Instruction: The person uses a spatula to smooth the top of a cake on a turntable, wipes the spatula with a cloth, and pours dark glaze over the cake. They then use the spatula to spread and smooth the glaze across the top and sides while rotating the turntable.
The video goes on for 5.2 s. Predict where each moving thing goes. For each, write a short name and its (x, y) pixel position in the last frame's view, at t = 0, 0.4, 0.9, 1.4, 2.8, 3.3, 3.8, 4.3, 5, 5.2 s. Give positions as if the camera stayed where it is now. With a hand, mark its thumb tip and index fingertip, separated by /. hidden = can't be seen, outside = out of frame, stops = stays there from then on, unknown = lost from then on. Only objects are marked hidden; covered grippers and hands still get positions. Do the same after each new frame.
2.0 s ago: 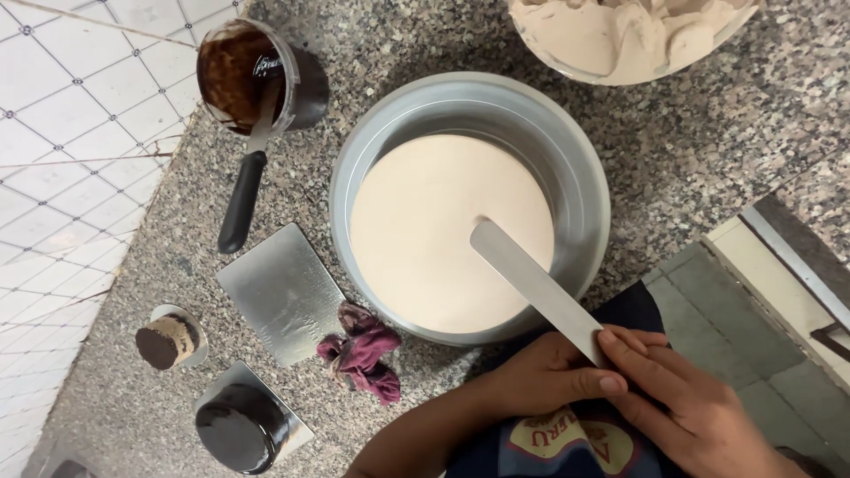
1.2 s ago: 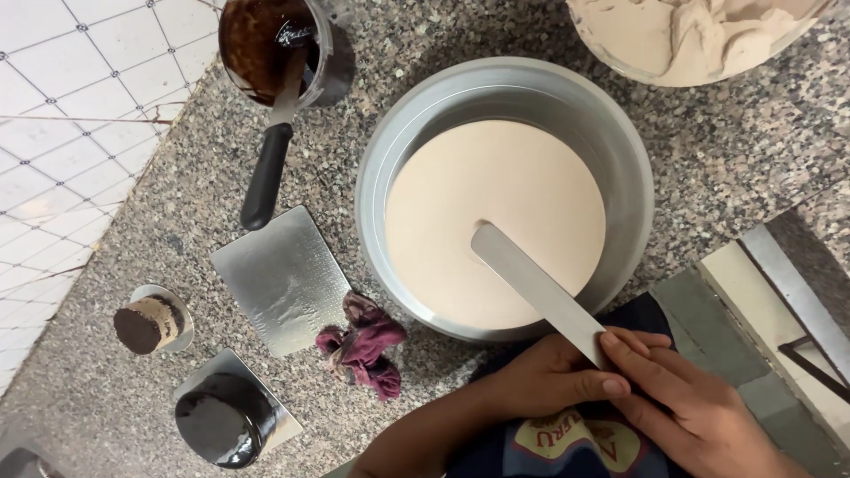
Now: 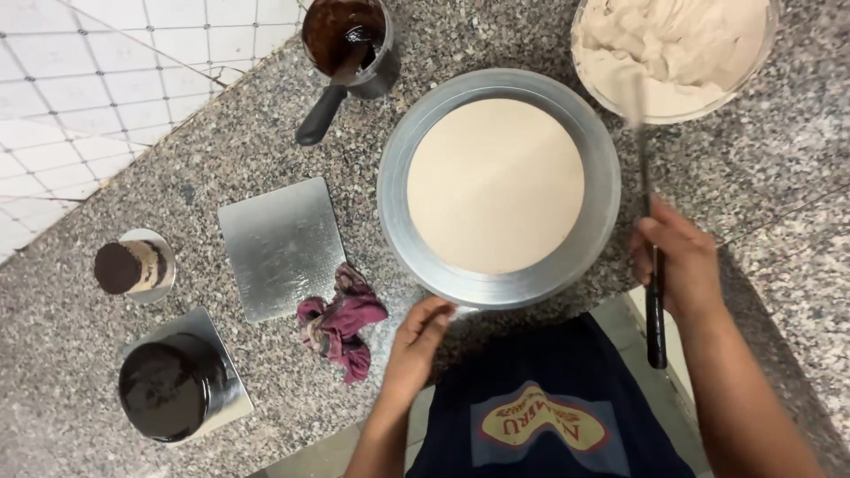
long metal spatula with black handle: (648, 219) (668, 116) (684, 264) (344, 330) (661, 328) (582, 336) (592, 330) (586, 328) (575, 328) (572, 330)
purple cloth: (341, 321) (327, 307) (376, 309) (329, 361) (367, 253) stops
round metal turntable: (499, 189) (469, 179) (469, 179) (469, 179) (473, 188) (528, 208) stops
beige frosted cake: (495, 186) (462, 176) (462, 176) (462, 176) (466, 181) (531, 209) stops
left hand: (438, 321)/(441, 300) (358, 330)/(311, 321) (416, 328)/(367, 288) (317, 350)/(322, 302) (369, 125)/(389, 129) (508, 365)/(508, 364) (625, 375)/(645, 357) (616, 366)/(637, 354) (603, 365)/(626, 352) (600, 365)/(623, 351)
right hand: (653, 223)/(644, 204) (655, 158)/(684, 123) (655, 296)/(681, 267) (396, 370)/(377, 333) (667, 380)/(663, 314) (602, 393)/(600, 347) (605, 385)/(601, 345) (606, 386)/(601, 342) (596, 388)/(592, 340) (596, 389)/(588, 336)

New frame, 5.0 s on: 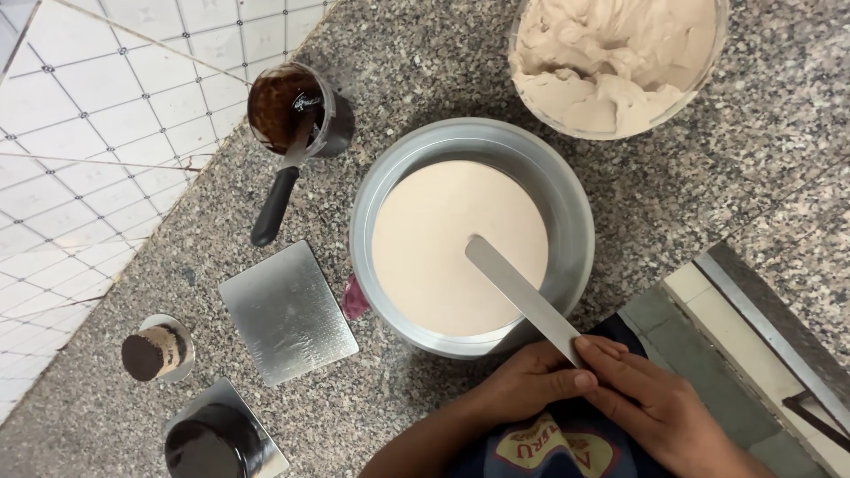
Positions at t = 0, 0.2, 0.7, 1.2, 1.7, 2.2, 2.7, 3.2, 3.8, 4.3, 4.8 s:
long metal spatula with black handle: (563, 336) (561, 337) (558, 339) (555, 345) (710, 205) (634, 142) (666, 272) (795, 344) (603, 378) (544, 374) (540, 371)
round metal turntable: (473, 238) (473, 238) (473, 238) (473, 238) (470, 220) (455, 219) (429, 216) (444, 193) (460, 234) stops
beige frosted cake: (460, 248) (460, 248) (460, 248) (460, 248) (460, 226) (442, 219) (416, 213) (430, 185) (450, 242) stops
left hand: (589, 375)/(617, 355) (586, 375)/(613, 354) (582, 377)/(611, 356) (582, 387)/(609, 360) (428, 339)/(430, 316) (412, 333)/(413, 313) (342, 283)/(355, 269) (341, 120)/(362, 127) (442, 424)/(431, 399) (511, 467)/(502, 450) (509, 462)/(500, 451)
right hand: (594, 394)/(585, 344) (595, 394)/(582, 339) (591, 396)/(580, 345) (585, 399)/(574, 347) (710, 202)/(706, 174) (626, 180)/(641, 140) (658, 303)/(675, 268) (818, 346)/(805, 294) (549, 407)/(572, 414) (514, 475)/(494, 448) (516, 468)/(494, 440)

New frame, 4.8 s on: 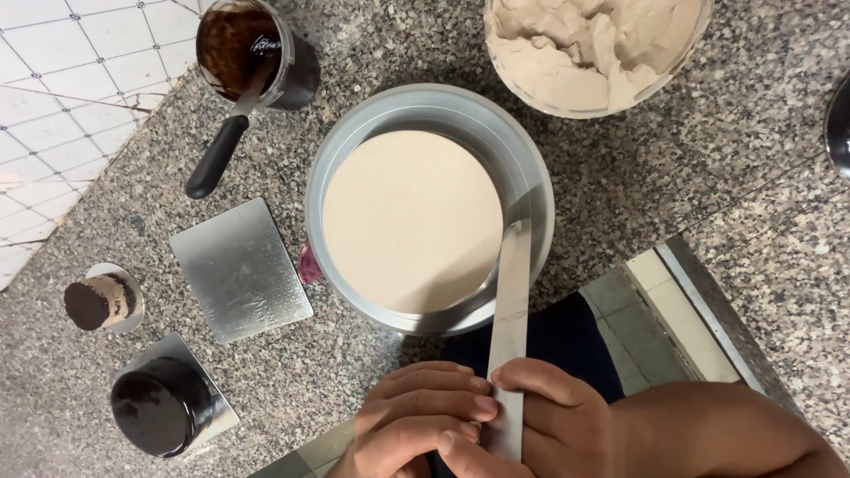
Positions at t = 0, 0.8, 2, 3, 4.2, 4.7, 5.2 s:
long metal spatula with black handle: (507, 356) (507, 353) (500, 358) (496, 354) (682, 131) (685, 221) (581, 273)
round metal turntable: (429, 208) (429, 208) (429, 208) (429, 208) (429, 208) (406, 164) (414, 167)
beige frosted cake: (412, 222) (412, 222) (412, 222) (412, 222) (412, 222) (387, 171) (395, 170)
left hand: (468, 442)/(461, 429) (443, 455)/(462, 420) (468, 454)/(450, 403) (469, 468)/(451, 393) (586, 379)/(591, 314) (317, 251)/(364, 226) (430, 300)/(433, 298)
right hand: (473, 452)/(453, 427) (471, 445)/(456, 416) (464, 437)/(457, 408) (468, 422)/(444, 398) (639, 163)/(716, 91) (661, 257)/(693, 206) (587, 289)/(577, 249)

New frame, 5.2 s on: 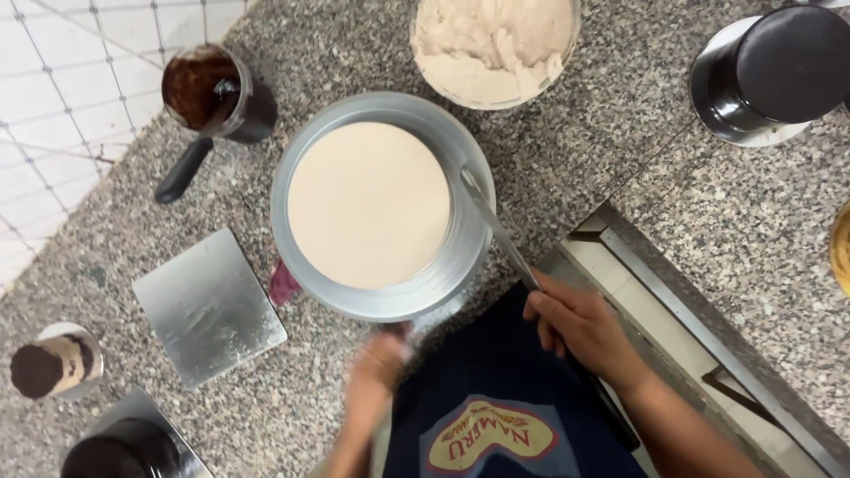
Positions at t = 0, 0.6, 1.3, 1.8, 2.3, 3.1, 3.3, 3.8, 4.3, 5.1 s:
long metal spatula with black handle: (531, 285) (530, 288) (613, 206) (543, 151) (579, 204) (327, 349) (308, 357) (400, 313) (316, 240) (320, 235)
purple cloth: (282, 283) (282, 283) (282, 283) (282, 283) (248, 273) (160, 435) (147, 415) (227, 319) (214, 332) (214, 332)
round metal turntable: (382, 207) (402, 201) (378, 207) (363, 202) (330, 213) (330, 213) (330, 213) (330, 213) (345, 220) (341, 213)
beige frosted cake: (369, 204) (389, 197) (362, 205) (341, 203) (303, 215) (303, 215) (303, 215) (303, 215) (312, 203) (308, 199)
left hand: (400, 346)/(402, 346) (383, 320)/(386, 294) (377, 313)/(385, 300) (337, 297)/(345, 290) (298, 212)/(270, 209) (276, 381)/(271, 328) (267, 340)/(250, 321) (340, 285)/(288, 263) (411, 284)/(422, 267) (405, 279)/(398, 249)
right hand: (538, 296)/(523, 268) (531, 304)/(519, 269) (609, 205)/(612, 177) (545, 173)/(551, 133) (576, 230)/(579, 197) (359, 379)/(335, 345) (346, 383)/(320, 360) (452, 324)/(401, 321) (347, 268)/(327, 259) (351, 252)/(335, 240)

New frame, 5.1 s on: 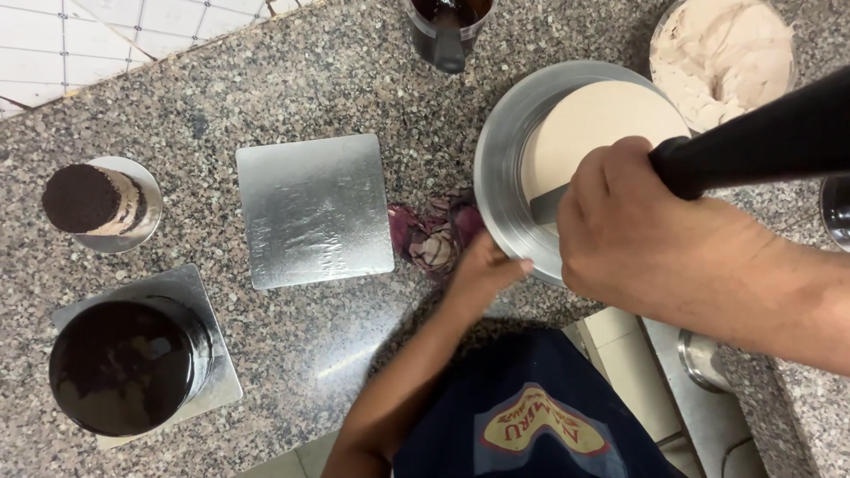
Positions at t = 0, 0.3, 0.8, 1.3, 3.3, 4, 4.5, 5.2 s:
long metal spatula with black handle: (624, 179) (623, 180) (630, 190) (634, 195) (847, 138) (720, 154) (734, 249) (439, 350)
purple cloth: (433, 236) (433, 236) (433, 236) (433, 236) (436, 217) (431, 246) (457, 250) (388, 350)
beige frosted cake: (606, 143) (605, 144) (615, 145) (618, 146) (605, 165) stops
left hand: (528, 265)/(518, 235) (536, 269)/(525, 224) (511, 238)/(501, 203) (506, 216)/(487, 199) (466, 223)/(438, 188) (471, 239)/(436, 216) (461, 250)/(443, 237) (387, 330)/(339, 307)
right hand: (647, 207)/(665, 188) (643, 207)/(664, 190) (656, 218)/(679, 204) (654, 228)/(680, 210) (849, 168)/outside (712, 185)/(727, 146) (730, 283)/(744, 250) (483, 374)/(452, 353)

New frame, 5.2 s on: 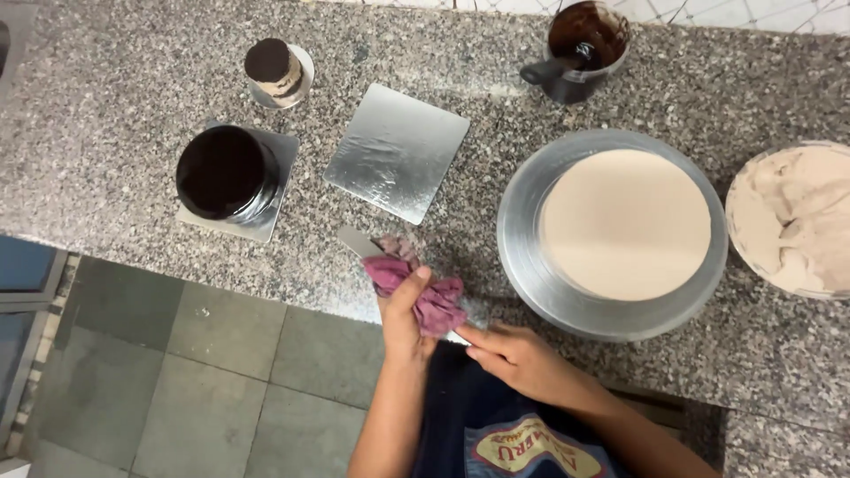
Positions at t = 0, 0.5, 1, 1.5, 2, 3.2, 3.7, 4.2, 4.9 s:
long metal spatula with black handle: (449, 323) (590, 391) (614, 414) (638, 450) (668, 364) (603, 325) stops
purple cloth: (414, 285) (447, 251) (485, 190) (474, 141) stops
round metal turntable: (612, 235) (612, 235) (612, 235) (661, 241) (556, 241) (456, 275) (456, 253) (446, 241) (431, 255)
beige frosted cake: (626, 224) (626, 224) (626, 224) (685, 237) (562, 236) (451, 269) (451, 247) (433, 234) (416, 253)
plastic cup of dark glaze: (586, 49) (586, 49) (586, 49) (586, 49) (586, 49) (595, 93) (616, 142) (677, 234) (677, 234)
chocolate-coated spatula with black handle: (558, 66) (558, 66) (558, 66) (558, 66) (558, 66) (558, 66) (628, 182) (688, 309) (729, 255)
left hand: (421, 272)/(396, 240) (468, 247)/(447, 226) (487, 210)/(475, 166) (526, 189)/(540, 194) (437, 211)/(454, 211) (374, 351)/(401, 340) (370, 324)/(383, 324) (408, 303)/(391, 303) (391, 313)/(376, 309)
right hand: (473, 356)/(458, 325) (614, 422)/(594, 390) (610, 434)/(609, 404) (635, 465)/(665, 436) (664, 386)/(691, 357) (614, 109)/(608, 115) (657, 149)/(658, 149) (707, 287)/(724, 261) (698, 258)/(710, 258)

